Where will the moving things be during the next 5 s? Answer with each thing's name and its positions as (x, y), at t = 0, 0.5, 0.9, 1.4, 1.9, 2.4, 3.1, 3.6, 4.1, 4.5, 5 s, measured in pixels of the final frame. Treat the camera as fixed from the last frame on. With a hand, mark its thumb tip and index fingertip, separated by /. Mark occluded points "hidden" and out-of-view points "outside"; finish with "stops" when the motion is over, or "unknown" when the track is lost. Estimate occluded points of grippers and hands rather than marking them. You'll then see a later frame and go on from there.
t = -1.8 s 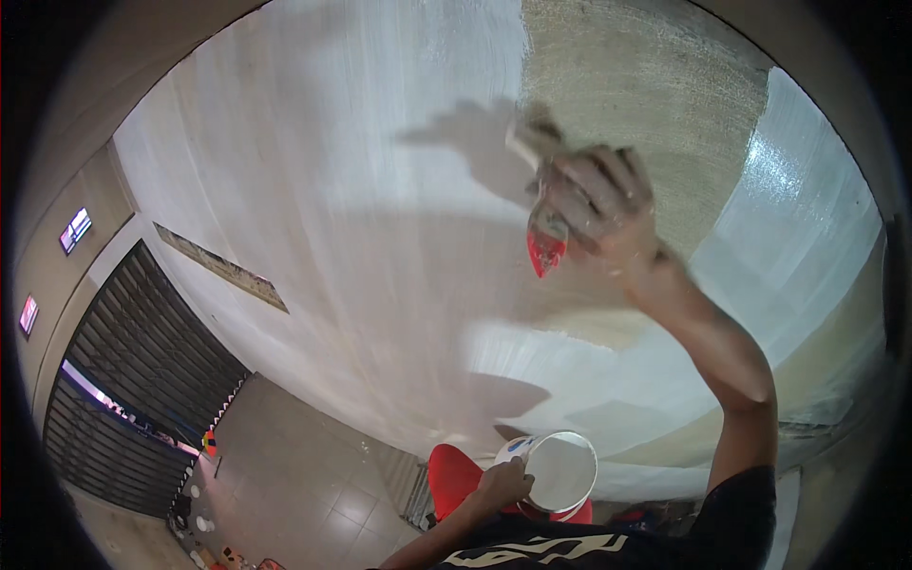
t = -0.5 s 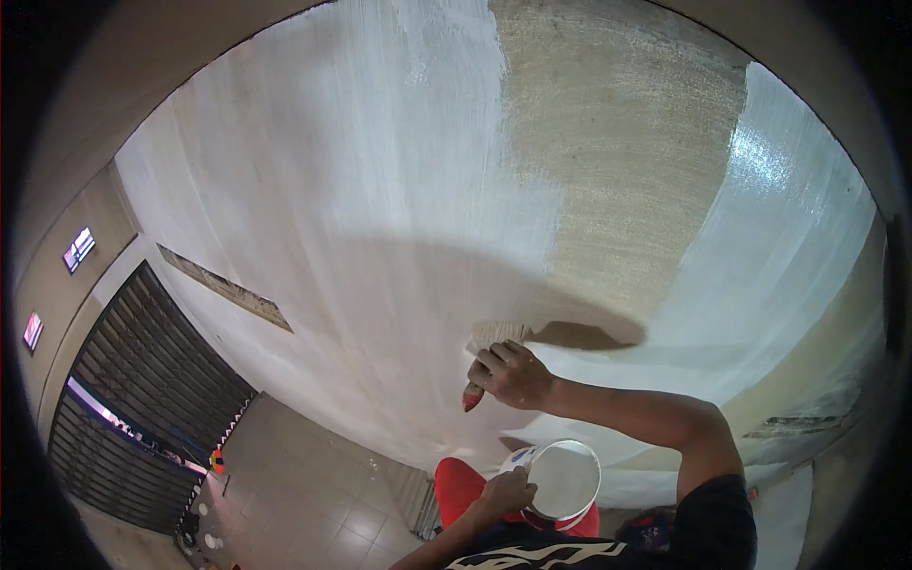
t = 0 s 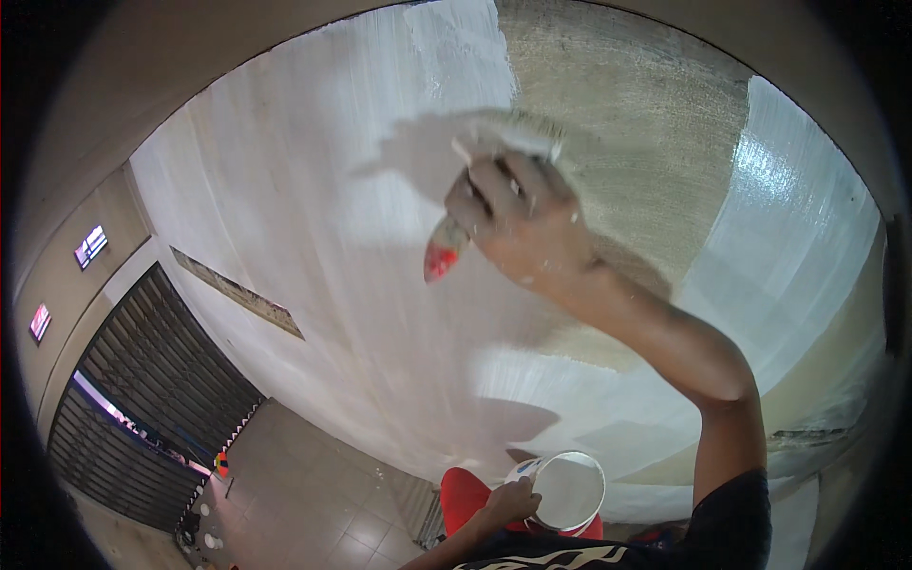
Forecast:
wide paintbrush with red-tipped handle: (477, 192) (508, 279) (505, 64) (484, 245) (423, 62) (438, 232) (380, 58) (393, 232) (535, 104) (514, 184) (539, 214)
right hand: (485, 226)/(475, 211) (509, 310)/(498, 298) (514, 87)/(502, 80) (493, 264)/(479, 248) (431, 79)/(415, 78) (440, 251)/(422, 238) (390, 78)/(377, 75) (407, 250)/(400, 237) (548, 138)/(530, 122) (525, 209)/(515, 197) (547, 233)/(528, 216)

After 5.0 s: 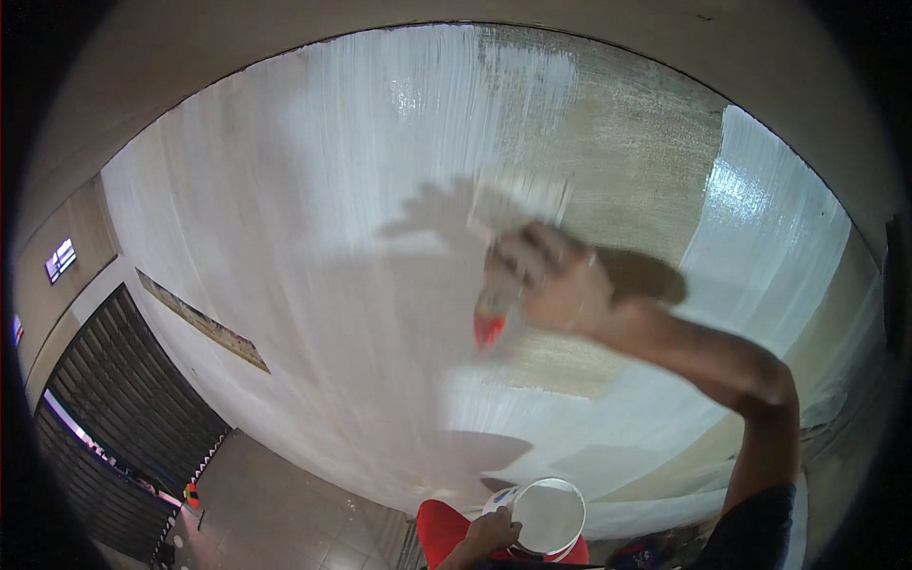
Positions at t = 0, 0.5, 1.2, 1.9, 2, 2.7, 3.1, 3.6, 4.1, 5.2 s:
wide paintbrush with red-tipped handle: (509, 251) (510, 129) (555, 433) (545, 518) (532, 511) (547, 511) (597, 511) (584, 502) (583, 502) (513, 119)
right hand: (517, 269)/(497, 253) (526, 159)/(499, 148) (555, 434)/(558, 428) (539, 518)/(547, 516) (525, 509)/(534, 510) (547, 510)/(550, 509) (618, 500)/(605, 498) (608, 493)/(596, 493) (599, 496)/(589, 498) (519, 132)/(512, 126)

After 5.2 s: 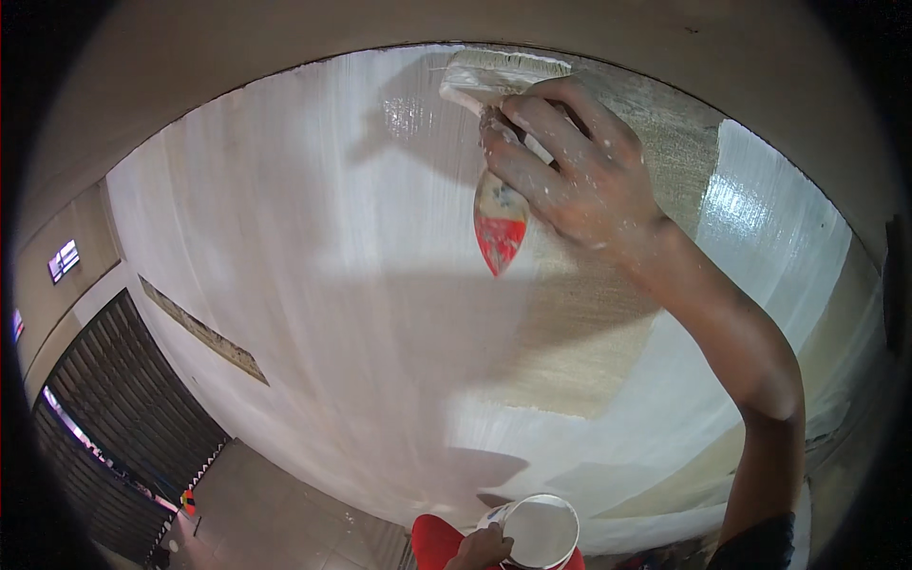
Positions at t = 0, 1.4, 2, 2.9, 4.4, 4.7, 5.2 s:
wide paintbrush with red-tipped handle: (503, 142) (487, 124) (492, 137) (497, 272) (478, 240) (480, 326) (525, 296)
right hand: (509, 155)/(501, 150) (495, 144)/(482, 145) (505, 163)/(493, 159) (509, 296)/(489, 283) (494, 270)/(467, 261) (477, 361)/(477, 349) (522, 342)/(519, 335)

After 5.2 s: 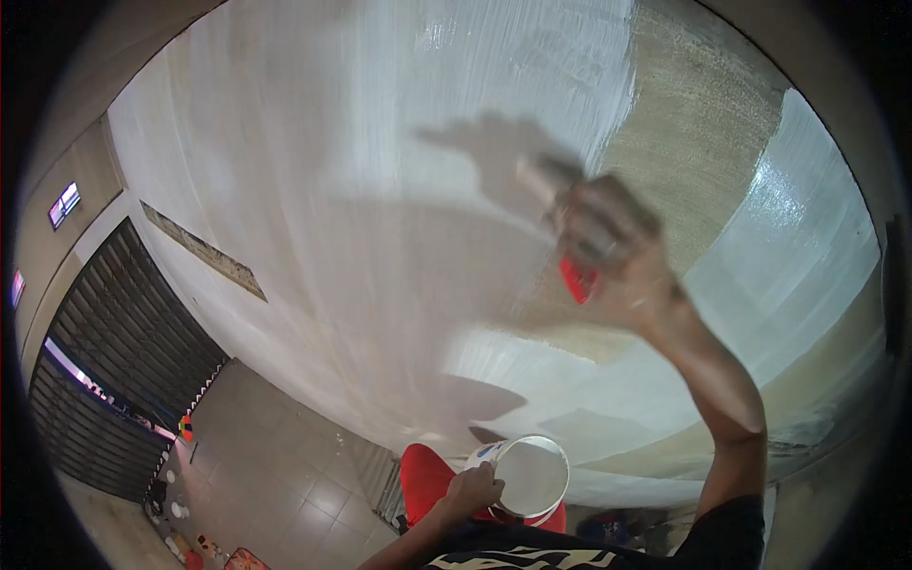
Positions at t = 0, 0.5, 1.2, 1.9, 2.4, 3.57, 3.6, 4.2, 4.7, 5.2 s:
wide paintbrush with red-tipped handle: (567, 214) (481, 372) (499, 322) (553, 243) (460, 387) (473, 276) (483, 257) (504, 393) (582, 460) (522, 465)
right hand: (556, 266)/(556, 256) (467, 396)/(473, 388) (494, 351)/(499, 342) (545, 268)/(541, 260) (450, 398)/(448, 392) (470, 308)/(466, 297) (485, 290)/(482, 279) (490, 416)/(499, 410) (584, 454)/(587, 455) (516, 468)/(522, 466)

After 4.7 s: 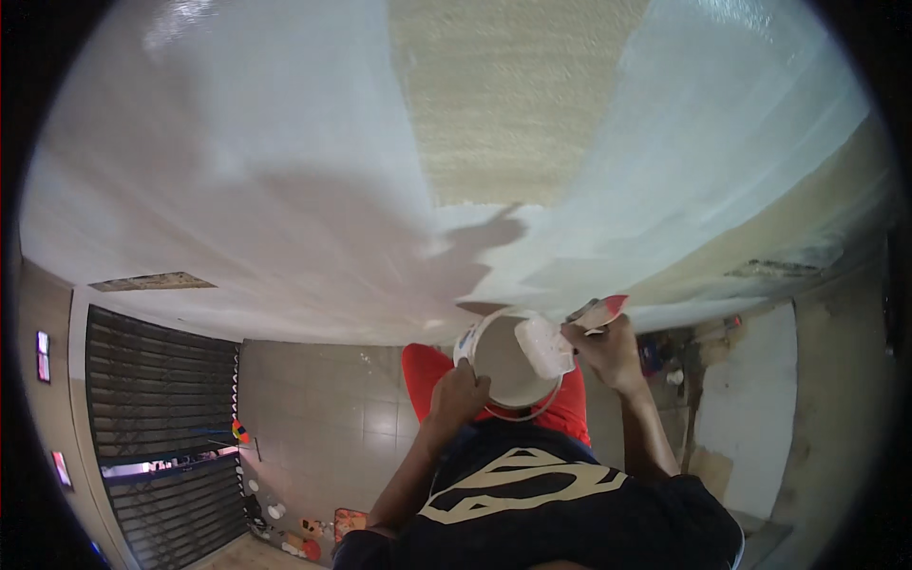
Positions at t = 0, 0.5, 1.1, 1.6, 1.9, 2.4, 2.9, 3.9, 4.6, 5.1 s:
wide paintbrush with red-tipped handle: (566, 335) (509, 345) (505, 347) (564, 342) (557, 346) (553, 342) (549, 344) (585, 16) (491, 29) (488, 162)
right hand: (566, 327)/(571, 327) (503, 352)/(509, 347) (497, 352)/(506, 343) (581, 335)/(574, 334) (579, 336)/(566, 336) (580, 339)/(565, 338) (569, 349)/(562, 350) (588, 28)/(598, 9) (501, 76)/(499, 46) (493, 210)/(492, 180)

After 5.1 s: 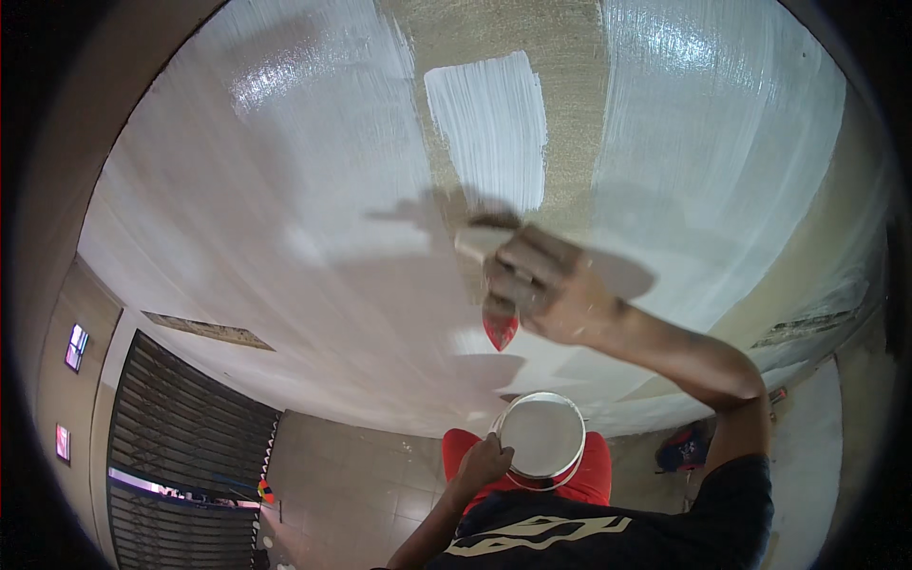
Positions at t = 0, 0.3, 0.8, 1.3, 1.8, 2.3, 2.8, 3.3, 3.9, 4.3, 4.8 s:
wide paintbrush with red-tipped handle: (496, 268) (490, 191) (504, 330) (518, 231) (495, 277) (487, 343) (457, 214) (457, 323) (454, 277) (445, 221) (467, 311)
right hand: (502, 301)/(496, 280) (498, 229)/(496, 220) (505, 347)/(499, 345) (517, 261)/(514, 273) (495, 299)/(494, 294) (487, 359)/(487, 360) (470, 250)/(461, 239) (463, 334)/(451, 333) (447, 302)/(439, 300) (454, 240)/(437, 233) (469, 322)/(464, 326)

